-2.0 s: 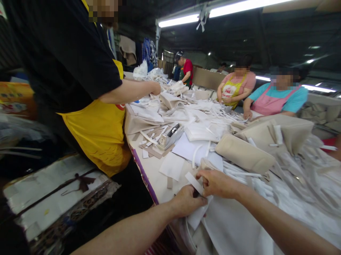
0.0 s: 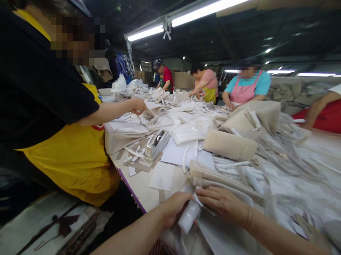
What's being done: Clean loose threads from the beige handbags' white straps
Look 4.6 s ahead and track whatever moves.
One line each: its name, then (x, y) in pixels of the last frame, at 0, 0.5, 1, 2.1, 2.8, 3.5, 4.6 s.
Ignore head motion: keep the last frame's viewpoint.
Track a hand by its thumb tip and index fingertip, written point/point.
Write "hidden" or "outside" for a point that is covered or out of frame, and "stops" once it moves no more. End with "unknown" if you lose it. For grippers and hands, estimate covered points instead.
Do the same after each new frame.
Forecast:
beige handbag with white foam padding: (218, 221) (218, 227) (217, 237) (223, 205) (219, 231) (223, 231) (219, 233)
left hand: (196, 200)/(201, 202) (202, 200)/(202, 206) (199, 201)/(201, 205) (197, 198)/(198, 203) (198, 199)/(194, 201) (199, 199)/(194, 199) (197, 198)/(198, 202)
right hand: (206, 205)/(196, 200) (214, 205)/(198, 197) (216, 201)/(206, 192) (200, 199)/(203, 211) unknown

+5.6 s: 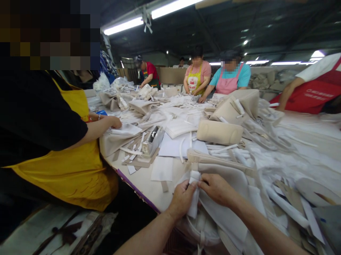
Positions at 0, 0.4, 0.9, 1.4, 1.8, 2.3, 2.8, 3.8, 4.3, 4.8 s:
beige handbag with white foam padding: (218, 205) (220, 205) (223, 210) (221, 207) (223, 209) (233, 210) stops
long bag strap in white sleeve: outside outside outside outside outside outside outside (75, 253) outside (169, 190)
left hand: (195, 181)/(199, 185) (198, 181)/(198, 188) (197, 181)/(198, 187) (197, 180)/(197, 187) (191, 177)/(192, 174) (189, 211)/(191, 200) outside outside/(19, 187) (22, 200)/(29, 191) (147, 213)/(153, 222)
right hand: (198, 181)/(202, 189) (200, 181)/(203, 188) (210, 188)/(202, 174) (201, 182)/(199, 172) (195, 190)/(186, 181) (220, 182)/(209, 173) outside unknown

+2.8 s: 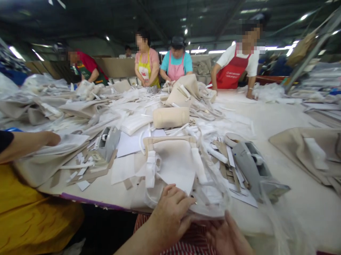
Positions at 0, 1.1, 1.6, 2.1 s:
long bag strap in white sleeve: (207, 211) outside outside (113, 186)

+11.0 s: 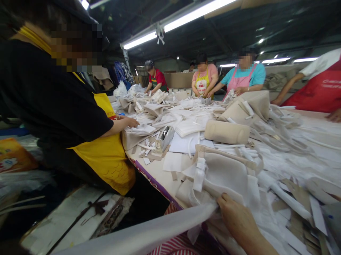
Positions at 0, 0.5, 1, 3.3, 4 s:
beige handbag with white foam padding: (221, 186) (221, 187) (220, 188) (217, 172) (217, 172)
long bag strap in white sleeve: hidden hidden (186, 235) (191, 189) (201, 187)
right hand: (226, 205)/(221, 209) (228, 205)/(221, 209) (226, 205)/(220, 208) (211, 183)/(202, 176) (201, 181)/(202, 185)

